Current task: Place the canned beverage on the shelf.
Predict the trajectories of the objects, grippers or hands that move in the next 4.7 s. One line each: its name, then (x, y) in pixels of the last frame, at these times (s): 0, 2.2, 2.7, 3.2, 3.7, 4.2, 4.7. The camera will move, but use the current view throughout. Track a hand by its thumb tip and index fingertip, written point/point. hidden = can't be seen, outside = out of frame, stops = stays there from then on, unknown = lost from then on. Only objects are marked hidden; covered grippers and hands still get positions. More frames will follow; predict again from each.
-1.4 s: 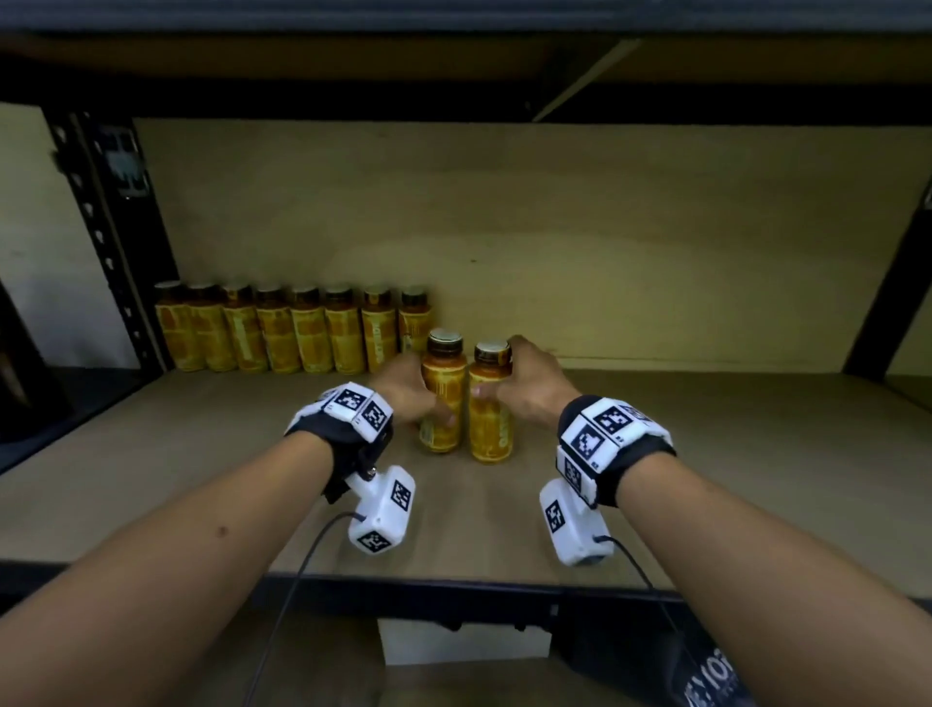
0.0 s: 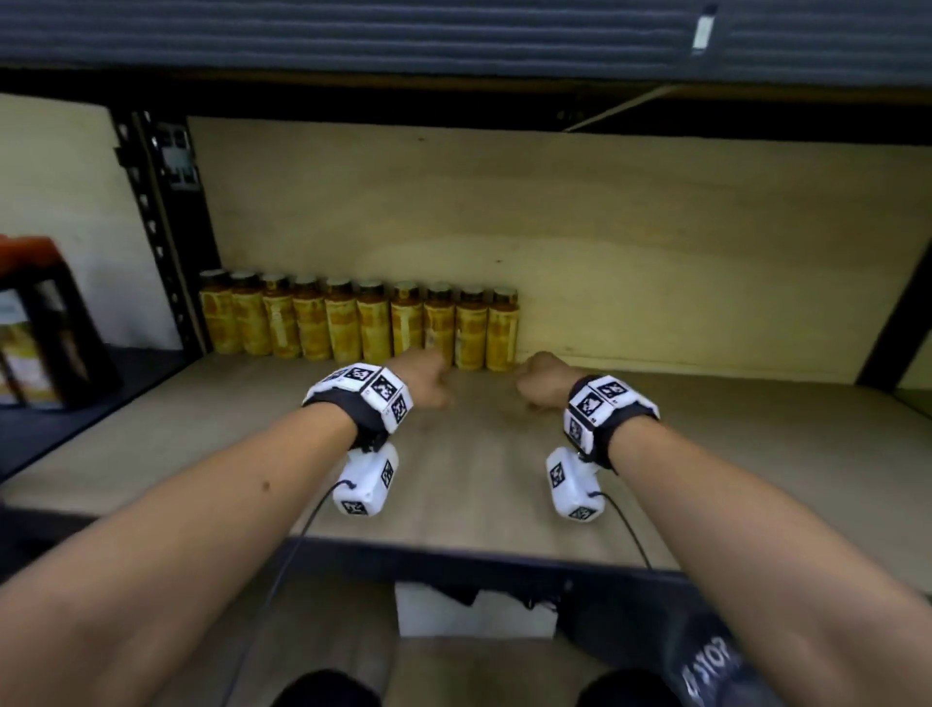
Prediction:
yellow drink bottle: hidden hidden hidden outside outside (508, 658) (530, 480)
yellow drink bottle: hidden outside outside outside outside (581, 672) (592, 494)
right hand: (520, 387)/(520, 390) outside unknown

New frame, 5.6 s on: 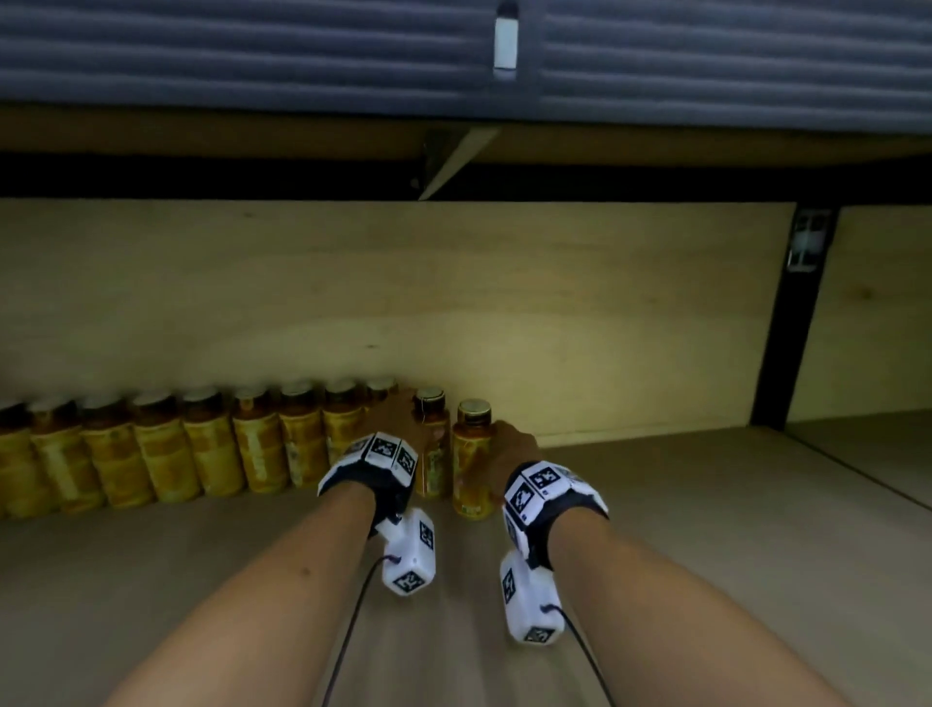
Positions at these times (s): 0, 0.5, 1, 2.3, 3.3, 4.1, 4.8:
yellow drink bottle: (431, 443) (427, 422) (425, 412) stops
yellow drink bottle: (472, 459) (460, 421) (466, 428) stops
left hand: (444, 417)/(426, 403) (427, 397)/(407, 373) (408, 421)/(405, 406) outside outside outside outside/(532, 608)
right hand: (458, 473)/(481, 450) (448, 430)/(471, 413) (463, 471)/(486, 440) outside outside outside outside/(599, 649)

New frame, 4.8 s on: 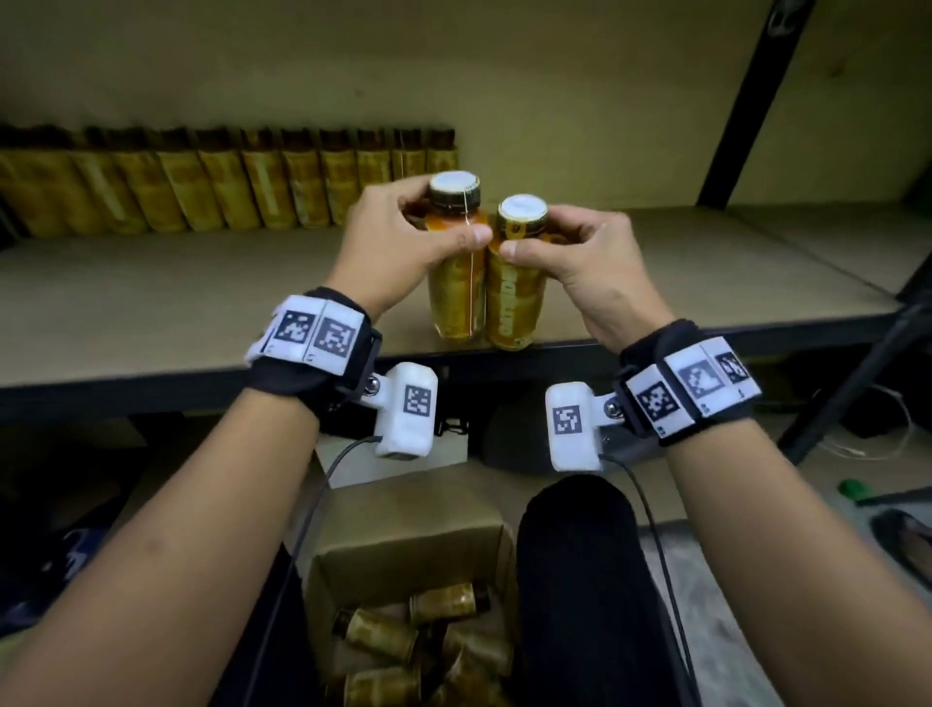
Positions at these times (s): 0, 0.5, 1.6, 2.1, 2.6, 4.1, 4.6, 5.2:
yellow drink bottle: (456, 259) (476, 228) (476, 180) (477, 170) (477, 160) stops
yellow drink bottle: (515, 274) (521, 253) (507, 176) (507, 168) stops
yellow drink bottle: hidden hidden hidden hidden hidden (390, 660) (393, 652) (397, 641)
left hand: (495, 228)/(470, 188) (487, 219)/(484, 194) (485, 152)/(466, 147) (495, 146)/(455, 92) (446, 278)/(442, 257) (387, 678)/(373, 660) unknown
right hand: (504, 249)/(510, 217) (517, 214)/(513, 201) (510, 144)/(519, 147) (501, 144)/(506, 141) (474, 283)/(462, 266) unknown

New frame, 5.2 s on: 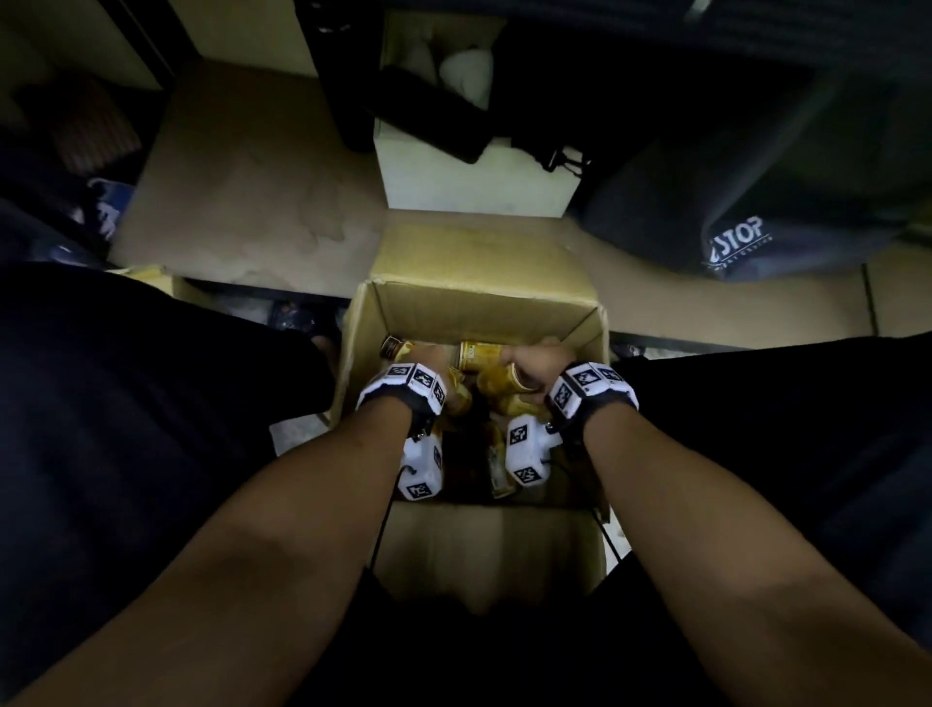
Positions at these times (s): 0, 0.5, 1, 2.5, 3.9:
yellow drink bottle: (453, 391) (455, 321) (486, 219) outside outside
yellow drink bottle: (504, 380) (499, 342) (549, 242) outside outside
left hand: (460, 399)/(439, 377) (484, 335)/(461, 291) (539, 234)/(511, 165) unknown
right hand: (496, 359)/(517, 362) (490, 391)/(496, 344) (521, 285)/(550, 208) outside outside

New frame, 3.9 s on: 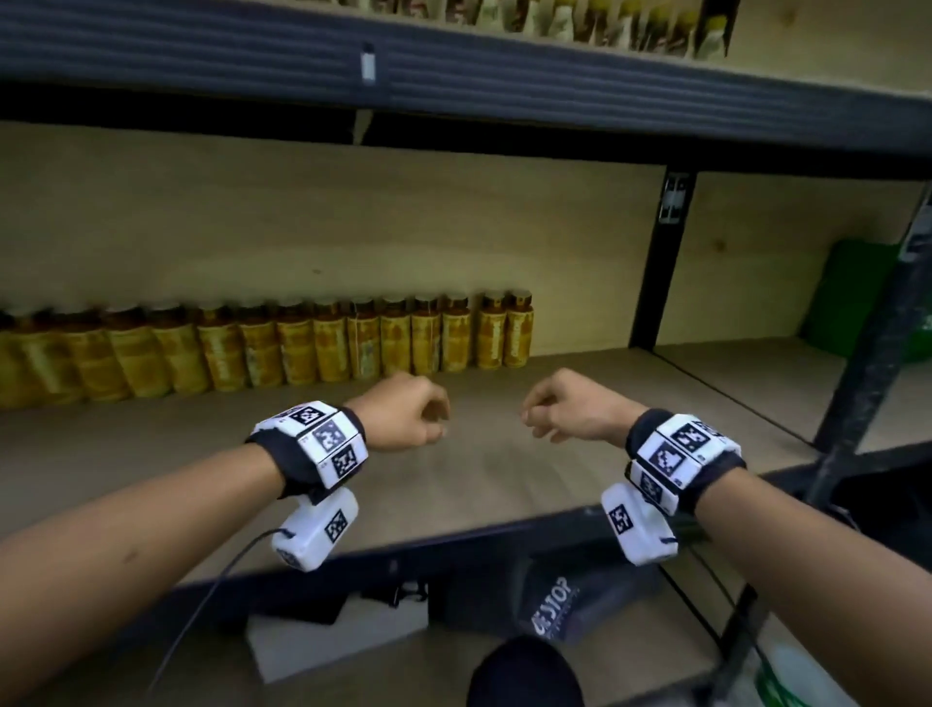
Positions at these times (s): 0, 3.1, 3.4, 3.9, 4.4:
yellow drink bottle: hidden outside outside (533, 658) (671, 470)
yellow drink bottle: hidden outside outside (585, 675) (725, 486)
left hand: (448, 429)/(447, 419) outside outside (562, 664)/(541, 602) (713, 455)/(684, 415)
right hand: (530, 415)/(524, 417) outside outside outside/(580, 647) (690, 508)/(709, 453)

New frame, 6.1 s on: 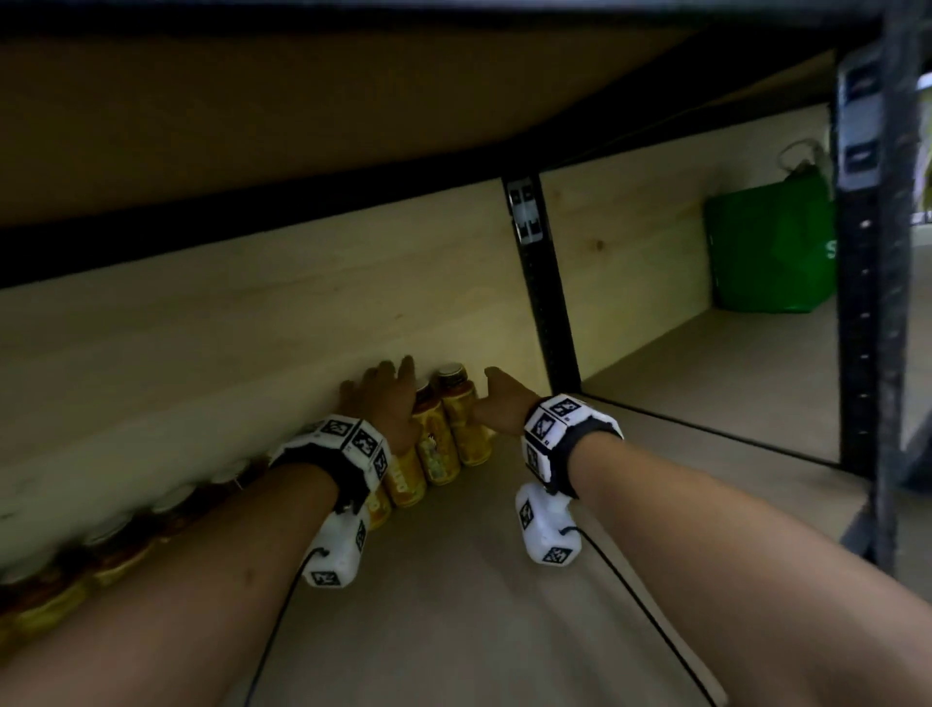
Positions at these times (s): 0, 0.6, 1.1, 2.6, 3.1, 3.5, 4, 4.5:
left hand: (422, 429)/(407, 358) outside unknown
right hand: (457, 403)/(489, 372) outside/(332, 700) outside unknown

